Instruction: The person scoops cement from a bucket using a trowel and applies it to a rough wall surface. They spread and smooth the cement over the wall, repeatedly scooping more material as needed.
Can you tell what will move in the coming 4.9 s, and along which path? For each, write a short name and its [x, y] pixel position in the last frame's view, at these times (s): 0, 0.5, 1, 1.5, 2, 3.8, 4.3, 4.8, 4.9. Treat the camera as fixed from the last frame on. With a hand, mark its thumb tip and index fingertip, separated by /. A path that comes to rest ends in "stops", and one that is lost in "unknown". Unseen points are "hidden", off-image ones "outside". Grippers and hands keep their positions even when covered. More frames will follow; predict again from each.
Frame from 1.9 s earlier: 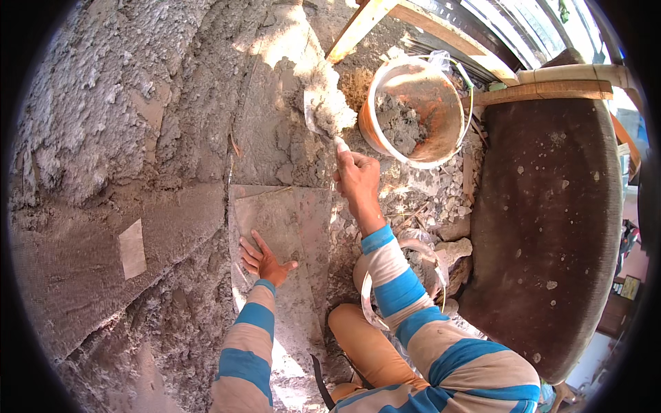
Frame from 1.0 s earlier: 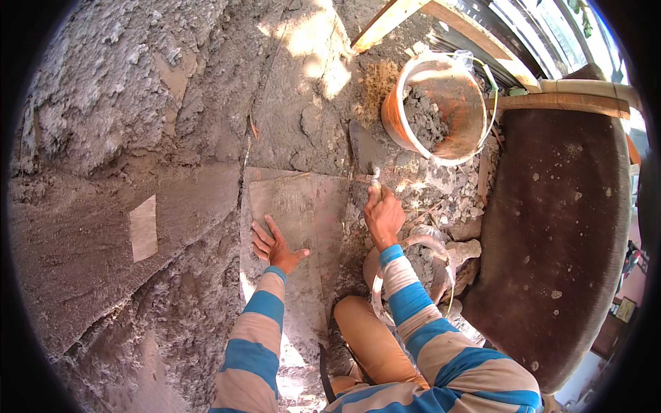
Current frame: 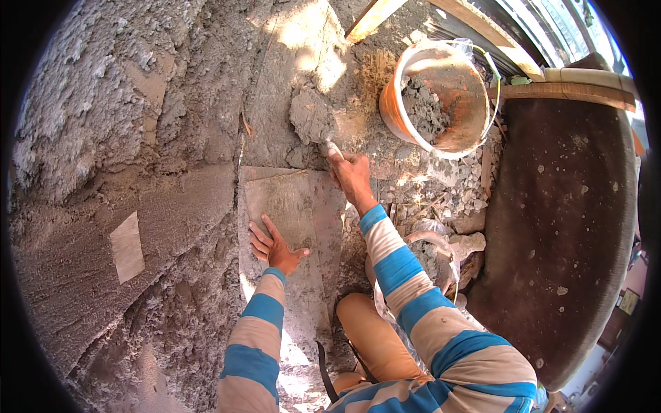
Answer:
metal trowel with wooden handle: [316, 126] [469, 102] [377, 166] [336, 153] [307, 156] [335, 144] [332, 147] [294, 151] [296, 152]
right hand: [331, 150]/[330, 162] [470, 144]/[482, 145] [403, 191]/[409, 187] [360, 162]/[367, 155] [321, 165]/[332, 160] [361, 175]/[370, 165] [352, 172]/[359, 165] [316, 163]/[325, 154] [318, 161]/[327, 151]

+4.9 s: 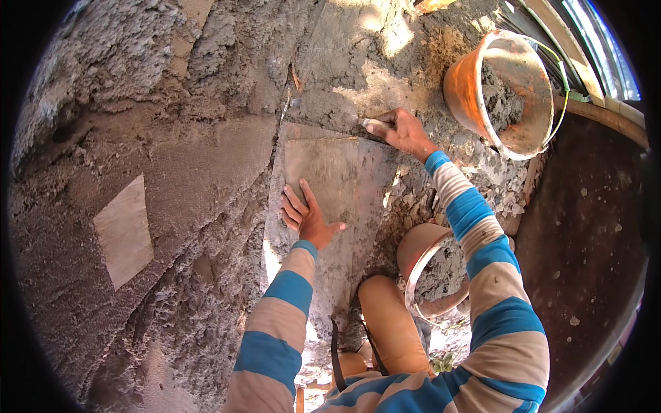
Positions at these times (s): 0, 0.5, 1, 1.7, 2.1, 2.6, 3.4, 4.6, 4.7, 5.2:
metal trowel with wooden handle: [346, 116] [435, 88] [405, 112] [349, 100] [358, 65] [496, 75] [338, 115] [398, 119] [409, 109] [399, 40]
right hand: [370, 129]/[380, 121] [469, 135]/[455, 142] [427, 155]/[427, 161] [372, 106]/[383, 122] [384, 87]/[393, 93] [508, 126]/[483, 124] [371, 120]/[375, 134] [420, 142]/[422, 154] [423, 129]/[425, 144] [407, 62]/[411, 69]

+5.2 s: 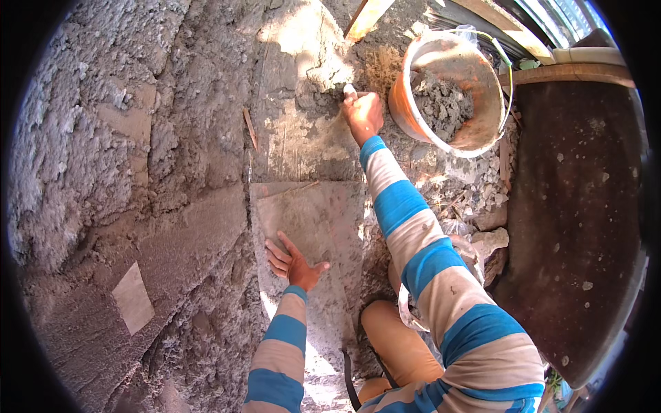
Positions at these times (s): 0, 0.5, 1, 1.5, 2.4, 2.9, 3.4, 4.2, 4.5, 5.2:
metal trowel with wooden handle: [335, 78] [361, 81] [482, 108] [337, 160] [308, 63] [472, 92] [345, 66] [346, 62] [331, 76] [311, 77]
right hand: [347, 97]/[353, 102] [388, 116]/[381, 123] [490, 147]/[503, 143] [359, 181]/[364, 184] [320, 81]/[332, 88] [488, 142]/[501, 133] [365, 111]/[371, 100] [371, 112]/[368, 92] [360, 121]/[358, 100] [341, 103]/[334, 91]

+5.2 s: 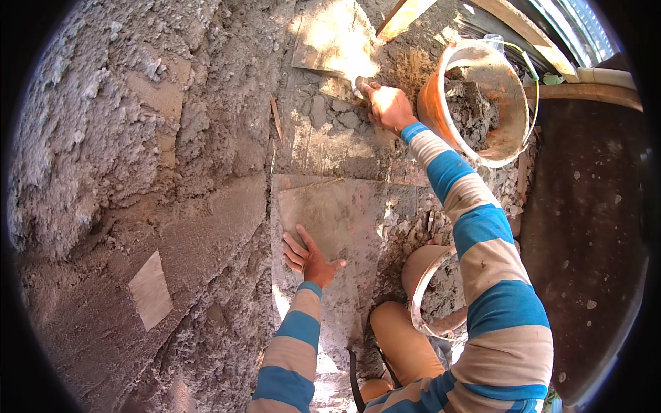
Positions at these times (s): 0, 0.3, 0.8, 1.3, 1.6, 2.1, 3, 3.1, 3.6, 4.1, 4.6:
metal trowel with wooden handle: [336, 74] [323, 68] [344, 94] [390, 81] [381, 126] [374, 143] [335, 143] [335, 142] [322, 138] [305, 140] [389, 111]
right hand: [365, 102]/[357, 90] [362, 102]/[356, 87] [377, 137]/[377, 108] [398, 130]/[403, 106] [406, 179]/[408, 151] [357, 181]/[369, 176] [334, 178]/[345, 167] [333, 178]/[345, 168] [327, 171]/[335, 162] [315, 165]/[322, 163] [398, 164]/[396, 161]

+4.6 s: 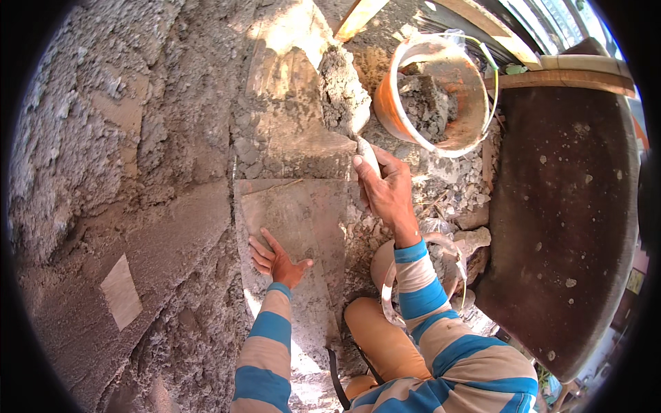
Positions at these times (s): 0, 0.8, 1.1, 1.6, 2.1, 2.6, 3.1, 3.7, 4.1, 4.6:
metal trowel with wooden handle: [347, 108] [359, 98] [289, 128] [276, 139] [270, 126] [280, 157] [283, 156] [307, 137] [428, 106] [294, 111]
right hand: [357, 160]/[355, 157] [351, 146]/[361, 124] [307, 168]/[308, 150] [316, 173]/[304, 150] [307, 143]/[303, 127] [312, 170]/[312, 155] [307, 162]/[315, 149] [348, 168]/[353, 173] [450, 137]/[421, 143] [325, 133]/[330, 121]

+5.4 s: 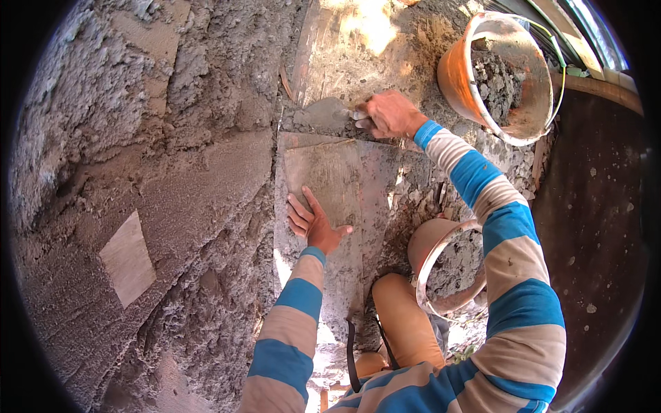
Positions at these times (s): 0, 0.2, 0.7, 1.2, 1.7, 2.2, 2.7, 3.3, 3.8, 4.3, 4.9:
metal trowel with wooden handle: [328, 115] [331, 118] [376, 92] [469, 94] [393, 122] [416, 117] [384, 17] outside outside [482, 75] [563, 94]
left hand: [347, 227]/[301, 189] [346, 228]/[300, 189] [346, 228]/[298, 191] [344, 227]/[297, 188] [342, 226]/[292, 188] [322, 157]/[300, 139] [328, 154]/[306, 136] [328, 157]/[305, 142] [328, 155]/[304, 139] stops
right hand: [364, 126]/[364, 113] [363, 126]/[370, 113] [416, 138]/[422, 127] [490, 150]/[471, 154] [391, 184]/[392, 155] [423, 166]/[421, 146] [385, 31]/[379, 31] outside [368, 12]/[374, 11] [484, 153]/[491, 128] [540, 145]/[556, 129]

